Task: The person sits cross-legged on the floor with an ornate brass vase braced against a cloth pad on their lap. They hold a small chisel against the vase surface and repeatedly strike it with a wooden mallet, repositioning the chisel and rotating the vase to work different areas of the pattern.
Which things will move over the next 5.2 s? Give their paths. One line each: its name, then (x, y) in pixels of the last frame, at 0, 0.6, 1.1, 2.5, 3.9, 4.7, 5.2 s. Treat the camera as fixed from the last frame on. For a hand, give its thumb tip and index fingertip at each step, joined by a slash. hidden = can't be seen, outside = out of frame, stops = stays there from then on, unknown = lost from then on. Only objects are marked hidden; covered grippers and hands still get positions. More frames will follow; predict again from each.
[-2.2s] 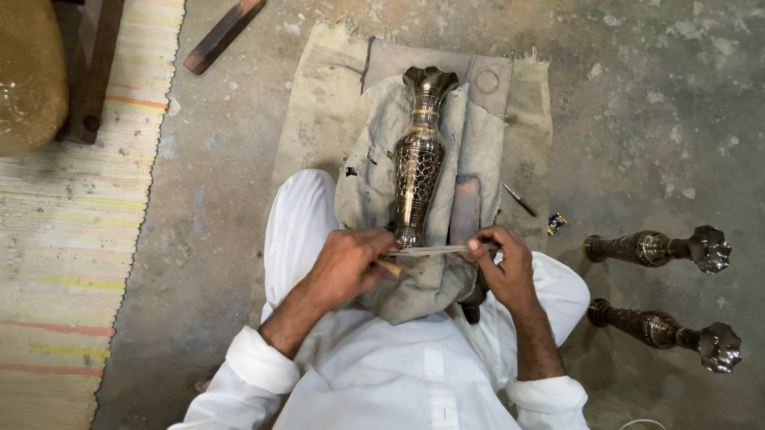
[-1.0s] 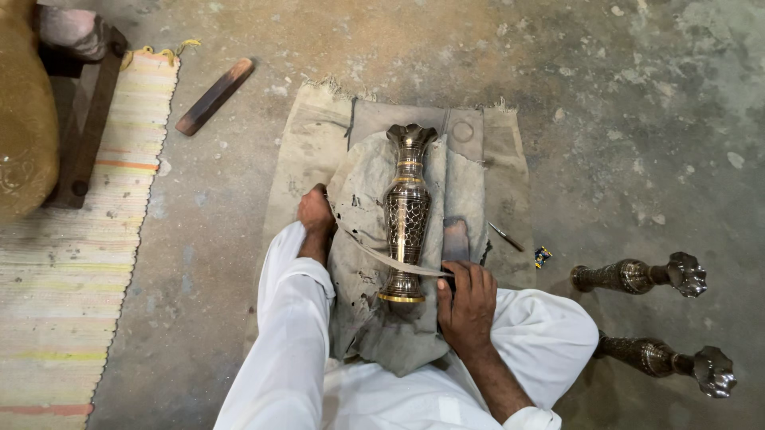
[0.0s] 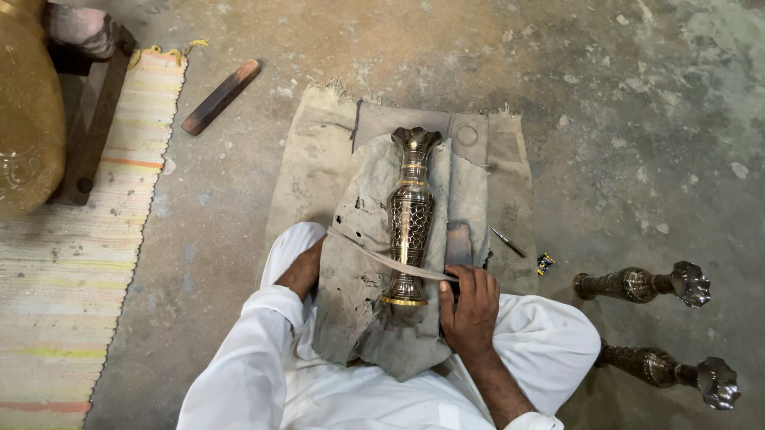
small wooden-handled chisel: hidden hidden hidden (366, 225) (426, 228) (430, 230) (396, 192)
dark wooden mallet stick: hidden hidden hidden (497, 296) (538, 227) (544, 236) (531, 246)
thin grey strap: (392, 263) (401, 262) (402, 262) (434, 276) stops
left hand: (328, 265)/(333, 256) (357, 218)/(362, 204) (359, 212)/(360, 193) (380, 229)/(374, 222) (425, 243)/(428, 216) (417, 240)/(432, 219) (407, 214)/(401, 184)
right hand: (444, 282)/(450, 267) (446, 280)/(452, 265) (450, 279)/(455, 266) (481, 274)/(474, 272) (540, 252)/(546, 216) (552, 258)/(553, 220) (534, 281)/(547, 258)

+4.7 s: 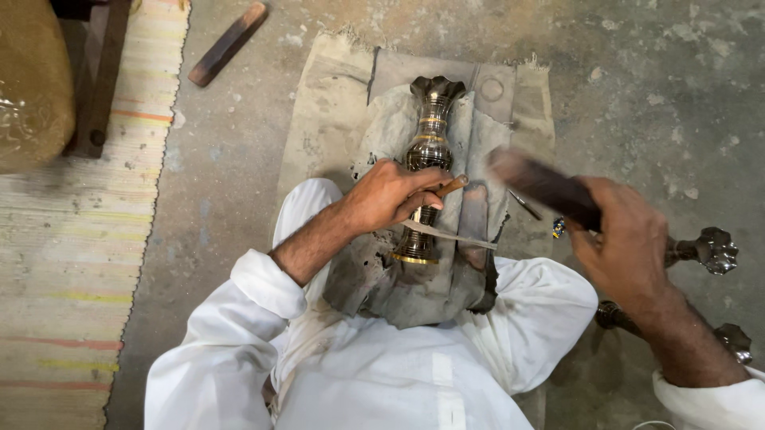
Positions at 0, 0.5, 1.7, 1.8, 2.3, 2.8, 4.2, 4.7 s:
small wooden-handled chisel: (445, 189) (410, 148) (438, 175) (441, 175) (436, 179) (440, 179) (434, 176) (444, 174)
dark wooden mallet stick: (564, 197) (549, 208) (556, 161) (565, 148) (565, 165) (564, 162) (561, 151) (572, 167)
left hand: (430, 199)/(447, 178) (421, 171)/(416, 140) (437, 191)/(435, 164) (439, 191)/(437, 163) (440, 192)/(438, 163) (437, 194)/(441, 165) (438, 192)/(437, 159) (445, 190)/(445, 160)
right hand: (571, 221)/(576, 181) (549, 244)/(565, 220) (545, 170)/(555, 150) (548, 165)/(562, 147) (552, 172)/(555, 151) (561, 169)/(573, 157) (560, 169)/(569, 153) (563, 176)/(568, 162)

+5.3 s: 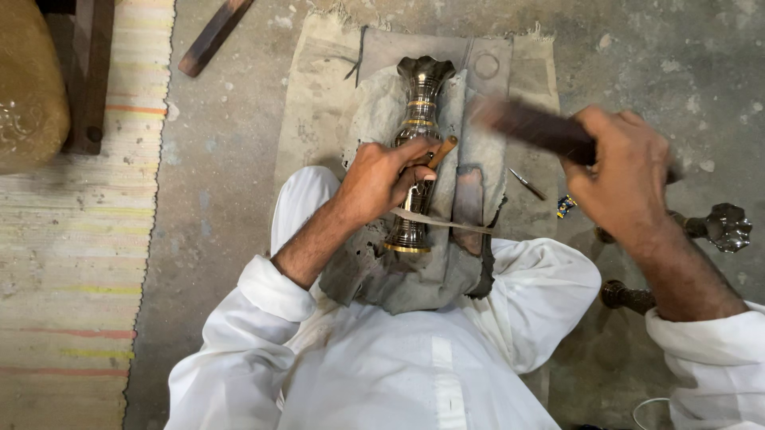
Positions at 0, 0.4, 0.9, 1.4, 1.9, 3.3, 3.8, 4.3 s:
dark wooden mallet stick: (571, 140) (574, 149) (577, 131) (585, 127) (586, 129) (585, 149) (578, 122) (524, 183)
right hand: (567, 154)/(579, 140) (570, 156)/(577, 142) (567, 160)/(575, 145) (574, 160)/(586, 146) (567, 162)/(584, 143) (576, 154)/(577, 138) (560, 149)/(583, 136) (507, 207)/(505, 186)

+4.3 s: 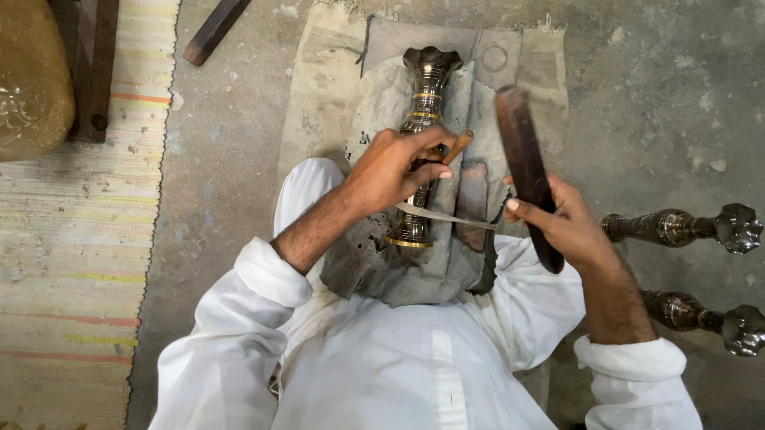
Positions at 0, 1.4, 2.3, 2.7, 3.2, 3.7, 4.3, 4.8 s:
small wooden-handled chisel: (453, 152) (461, 156) (466, 161) (467, 163) (468, 166) (460, 136) (396, 161) (431, 159)
dark wooden mallet stick: (530, 179) (565, 166) (567, 180) (551, 194) (590, 192) (566, 204) (427, 254) (494, 196)
left hand: (449, 174)/(452, 141) (454, 174)/(461, 149) (454, 177)/(469, 152) (454, 178)/(468, 154) (455, 180)/(475, 154) (453, 161)/(465, 127) (414, 175)/(403, 155) (429, 178)/(428, 146)
right hand: (511, 203)/(510, 182) (547, 181)/(565, 170) (546, 192)/(564, 184) (540, 205)/(553, 195) (543, 202)/(565, 195) (529, 223)/(545, 210) (425, 256)/(436, 244) (471, 226)/(477, 215)

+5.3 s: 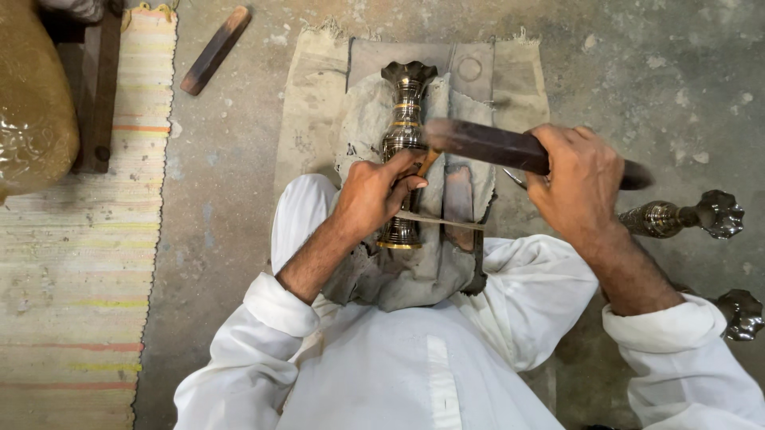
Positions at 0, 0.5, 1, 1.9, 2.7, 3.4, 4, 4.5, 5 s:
small wooden-handled chisel: (426, 165) (426, 169) (433, 168) (435, 171) (426, 166) (398, 151) (424, 161) stops
dark wooden mallet stick: (535, 153) (544, 155) (544, 151) (556, 158) (545, 162) (536, 171) (536, 149) (547, 149) (544, 149)
left hand: (426, 182)/(420, 155) (427, 181)/(424, 156) (430, 181)/(432, 156) (430, 186)/(437, 161) (427, 183)/(426, 155) (409, 168)/(399, 137) (424, 179)/(421, 150) (428, 178)/(424, 152) (430, 179)/(428, 153)
right hand: (532, 163)/(536, 142) (538, 166)/(541, 147) (534, 164)/(547, 153) (539, 176)/(556, 164) (544, 174)/(559, 164) (530, 187)/(539, 163) (535, 157)/(538, 142) (537, 160)/(544, 143) (539, 157)/(547, 147)

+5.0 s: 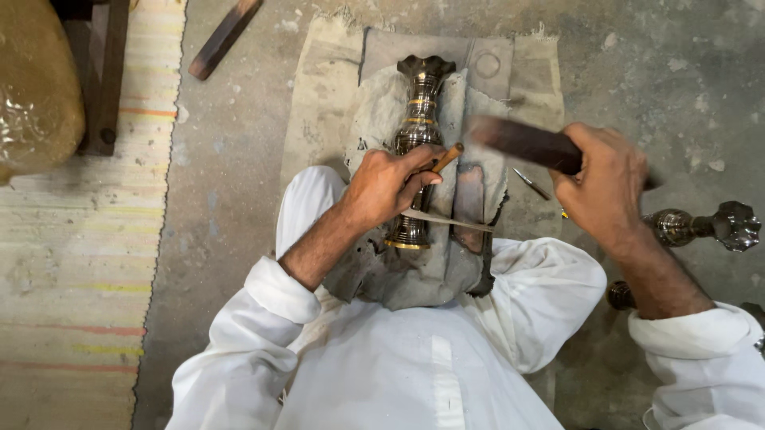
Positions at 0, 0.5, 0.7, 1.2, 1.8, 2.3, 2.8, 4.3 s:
small wooden-handled chisel: (442, 161) (441, 158) (442, 158) (424, 153) (408, 161) (412, 160) (415, 157) (398, 156)
dark wooden mallet stick: (559, 152) (564, 147) (576, 147) (551, 122) (529, 74) (568, 97) (549, 88) (503, 74)
left hand: (441, 178)/(441, 151) (440, 174)/(443, 143) (441, 174)/(443, 143) (426, 170)/(421, 138) (424, 168)/(411, 143) (427, 168)/(414, 143) (425, 171)/(416, 144) (411, 162)/(392, 141)
right hand: (554, 160)/(563, 150) (561, 160)/(574, 148) (568, 156)/(578, 139) (545, 142)/(563, 129) (535, 98)/(535, 87) (556, 112)/(550, 88) (550, 102)/(554, 87) (506, 93)/(501, 66)

